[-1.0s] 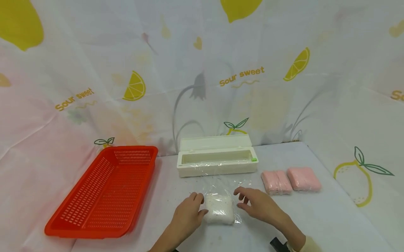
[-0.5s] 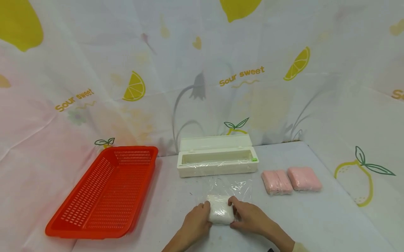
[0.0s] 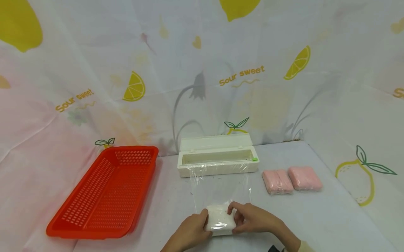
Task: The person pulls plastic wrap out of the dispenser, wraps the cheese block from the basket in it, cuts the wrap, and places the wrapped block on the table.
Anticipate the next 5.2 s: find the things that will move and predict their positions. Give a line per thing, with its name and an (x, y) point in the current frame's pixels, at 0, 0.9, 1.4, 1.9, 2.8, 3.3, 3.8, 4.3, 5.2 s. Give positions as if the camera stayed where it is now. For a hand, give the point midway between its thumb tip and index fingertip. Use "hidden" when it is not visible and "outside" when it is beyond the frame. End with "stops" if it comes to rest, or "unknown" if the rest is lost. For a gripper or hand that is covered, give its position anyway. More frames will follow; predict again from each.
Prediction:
white cheese block: (220, 219) (220, 194) (220, 182) (219, 179) stops
clear plastic wrap sheet: (220, 195) (220, 183) (220, 179) (220, 177) (225, 181) (216, 179) stops
left hand: (206, 229) (206, 185) (206, 176) (206, 172) (206, 170) (241, 162) (252, 160) (243, 161) unknown
right hand: (228, 225) (224, 186) (224, 174) (224, 171) (246, 159) (247, 160) (251, 160) (247, 160) (245, 160)

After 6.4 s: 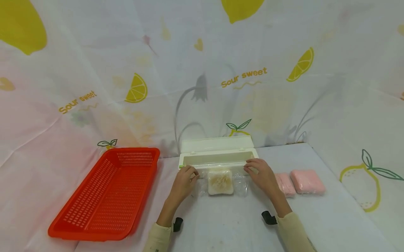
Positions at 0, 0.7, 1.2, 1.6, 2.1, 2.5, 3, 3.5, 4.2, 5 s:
white cheese block: (220, 182) (221, 184) (221, 185) (218, 192) (223, 213) (222, 216) (221, 218) stops
clear plastic wrap sheet: (220, 181) (221, 185) (221, 185) (218, 192) (222, 215) (222, 219) (221, 221) (221, 219) stops
left hand: (195, 177) (202, 185) (203, 184) (204, 177) (219, 189) (220, 193) (220, 193) (208, 231) (215, 245) (213, 222)
right hand: (241, 170) (234, 185) (232, 186) (232, 203) (228, 236) (225, 241) (222, 241) (228, 238) (220, 241) (223, 222)

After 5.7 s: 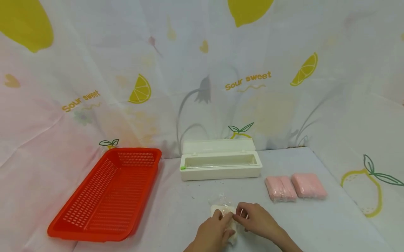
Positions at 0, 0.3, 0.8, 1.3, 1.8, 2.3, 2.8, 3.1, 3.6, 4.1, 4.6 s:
left hand: (229, 225) (230, 239) (220, 236) (212, 222) (216, 232) (216, 226) (218, 231) (218, 226) (218, 219) (216, 221) (211, 224)
right hand: (231, 220) (240, 208) (243, 208) (244, 209) (243, 213) (239, 232) (229, 238) (229, 229) (226, 221) (225, 220) (231, 227)

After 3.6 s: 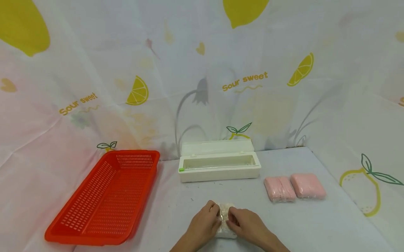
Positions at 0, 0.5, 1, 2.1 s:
left hand: (217, 220) (215, 223) (210, 225) (209, 209)
right hand: (225, 223) (224, 221) (230, 229) (227, 208)

